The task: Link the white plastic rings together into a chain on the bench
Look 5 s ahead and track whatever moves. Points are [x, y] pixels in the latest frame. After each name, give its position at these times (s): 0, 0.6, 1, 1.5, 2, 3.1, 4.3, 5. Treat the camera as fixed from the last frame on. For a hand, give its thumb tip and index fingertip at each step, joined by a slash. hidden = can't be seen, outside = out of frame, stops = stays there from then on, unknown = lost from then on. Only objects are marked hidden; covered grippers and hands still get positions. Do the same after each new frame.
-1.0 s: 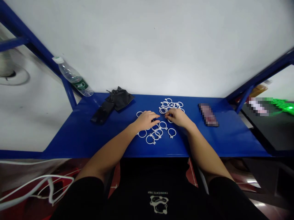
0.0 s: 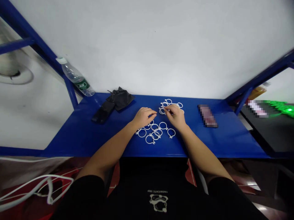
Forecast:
white plastic ring: [163, 126] [163, 122] [160, 117] [159, 113] [160, 115] [162, 111] hidden hidden
white plastic ring: [140, 114] [140, 114] [140, 114] [140, 114] [140, 114] [143, 117] [158, 114] hidden
white plastic ring: hidden hidden hidden hidden hidden [150, 122] hidden [150, 115]
left hand: [156, 114]/[157, 114] [157, 116]/[158, 116] [160, 119]/[161, 117] [157, 114]/[160, 113] [159, 115]/[160, 115] [140, 114]/[140, 115] [157, 117]/[159, 114] [149, 113]/[151, 112]
right hand: [166, 109]/[163, 108] [164, 119]/[164, 120] [162, 116]/[163, 118] [159, 115]/[157, 116] [159, 115]/[159, 118] [162, 114]/[160, 113] [160, 115]/[157, 114] [157, 119]/[154, 116]

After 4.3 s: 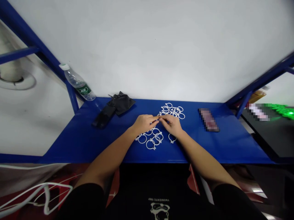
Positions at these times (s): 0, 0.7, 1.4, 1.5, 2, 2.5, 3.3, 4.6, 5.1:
white plastic ring: hidden [150, 119] [155, 118] [156, 118] [167, 111] hidden hidden hidden hidden
white plastic ring: [156, 131] [156, 131] [156, 131] [156, 131] [156, 131] [155, 127] [158, 120] hidden hidden
white plastic ring: [159, 137] [159, 137] [159, 137] [159, 137] [159, 137] [159, 124] hidden [159, 122] [158, 119]
left hand: [157, 121]/[159, 118] [149, 117]/[151, 116] [156, 118]/[158, 114] [158, 122]/[159, 114] [154, 119]/[154, 113] [156, 124]/[155, 125] [157, 119]/[158, 119] [156, 123]/[159, 123] [156, 121]/[159, 120]
right hand: [161, 119]/[158, 118] [157, 123]/[155, 120] [159, 121]/[157, 120] [160, 120]/[158, 120] [169, 111]/[168, 111] [161, 118]/[161, 116] [159, 120]/[158, 121] [161, 120]/[159, 116] [161, 118]/[159, 116]

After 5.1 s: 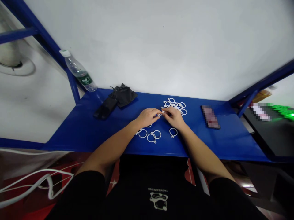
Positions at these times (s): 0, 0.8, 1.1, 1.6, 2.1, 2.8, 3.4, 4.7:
white plastic ring: [160, 114] [162, 111] [174, 108] hidden hidden hidden hidden hidden
white plastic ring: [173, 131] [173, 131] [173, 131] [168, 126] [163, 116] [161, 114] [172, 109] hidden
white plastic ring: [145, 122] [145, 122] [145, 122] [145, 122] [145, 122] [145, 122] [145, 122] [157, 115]
right hand: [163, 113]/[160, 110] [165, 112]/[163, 112] [172, 108]/[171, 105] [169, 124]/[167, 125] [163, 114]/[162, 114] [162, 113]/[160, 111] [170, 108]/[168, 106] [161, 114]/[160, 116]

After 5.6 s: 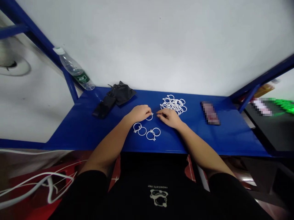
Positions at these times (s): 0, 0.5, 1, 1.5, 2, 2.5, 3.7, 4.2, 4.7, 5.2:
white plastic ring: [149, 117] [155, 114] [157, 115] [158, 114] [163, 108] hidden hidden hidden hidden hidden
white plastic ring: [156, 132] [156, 132] [156, 132] [156, 132] [156, 132] [156, 128] [158, 111] [170, 108] hidden hidden
white plastic ring: [151, 136] [151, 136] [151, 136] [151, 136] [151, 136] [151, 136] [151, 136] [151, 136] [152, 131] [158, 118]
white plastic ring: [137, 126] [137, 126] [137, 126] [137, 126] [137, 126] [137, 126] [137, 126] [137, 126] [143, 122] [149, 120]
left hand: [150, 113]/[150, 114] [156, 111]/[157, 112] [158, 112]/[159, 113] [159, 111]/[160, 112] [160, 116]/[164, 108] [158, 122]/[157, 124] [156, 112]/[159, 104] [147, 117]/[144, 111] [144, 121]/[142, 114] [152, 115]/[155, 113]
right hand: [158, 115]/[156, 114] [159, 113]/[157, 111] [159, 111]/[159, 113] [160, 111]/[159, 112] [166, 106]/[164, 105] [169, 105]/[169, 101] [160, 113]/[158, 111] [168, 106]/[167, 107] [151, 136]/[150, 128] [157, 126]/[157, 121]

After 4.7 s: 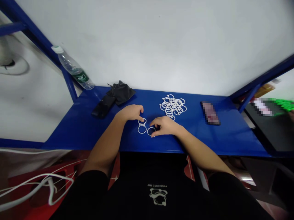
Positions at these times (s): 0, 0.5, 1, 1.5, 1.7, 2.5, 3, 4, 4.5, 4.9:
white plastic ring: [152, 131] [158, 117] [157, 115] [158, 115] [160, 113] hidden hidden hidden hidden hidden
white plastic ring: [142, 122] [149, 120] [149, 121] [149, 121] [149, 121] [153, 114] [157, 116] [156, 113] stops
left hand: [143, 121]/[142, 113] [152, 115]/[155, 113] [156, 114]/[158, 114] [158, 115]/[159, 116] [155, 112]/[157, 111] [151, 111]/[150, 112] [156, 114]/[156, 113] [157, 112]/[162, 109] stops
right hand: [151, 136]/[150, 127] [157, 126]/[157, 121] [159, 115]/[156, 115] [162, 114]/[159, 116] [164, 112]/[160, 114] [155, 120]/[152, 115] [160, 113]/[157, 113] [158, 115]/[159, 115] [159, 113]/[159, 113] [160, 112]/[158, 113]

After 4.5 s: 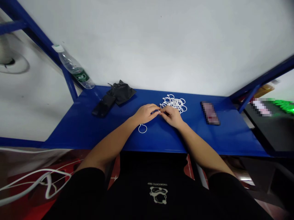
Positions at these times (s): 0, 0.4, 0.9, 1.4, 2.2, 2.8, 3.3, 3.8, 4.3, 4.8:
pile of white plastic rings: [174, 104] [174, 104] [174, 104] [174, 104] [174, 104] [174, 104] [165, 109] [163, 112] [157, 120] [156, 122]
white plastic ring: [158, 112] [157, 111] [169, 106] hidden hidden hidden hidden hidden hidden hidden
white plastic ring: [142, 128] [142, 128] [143, 125] [156, 115] [160, 116] [164, 116] hidden hidden hidden hidden
left hand: [158, 112]/[160, 110] [158, 112]/[160, 109] [144, 124]/[142, 120] [156, 112]/[157, 111] [163, 113]/[155, 112] [161, 119]/[163, 111] [164, 126]/[163, 105] [162, 124]/[161, 106] [161, 118]/[159, 106] [161, 115]/[160, 106]
right hand: [159, 113]/[159, 113] [160, 112]/[159, 112] [171, 103]/[170, 102] [159, 112]/[158, 111] [160, 112]/[162, 111] [171, 102]/[171, 99] [162, 107]/[163, 100] [165, 104]/[167, 98] [157, 115]/[156, 108] [161, 112]/[158, 108]

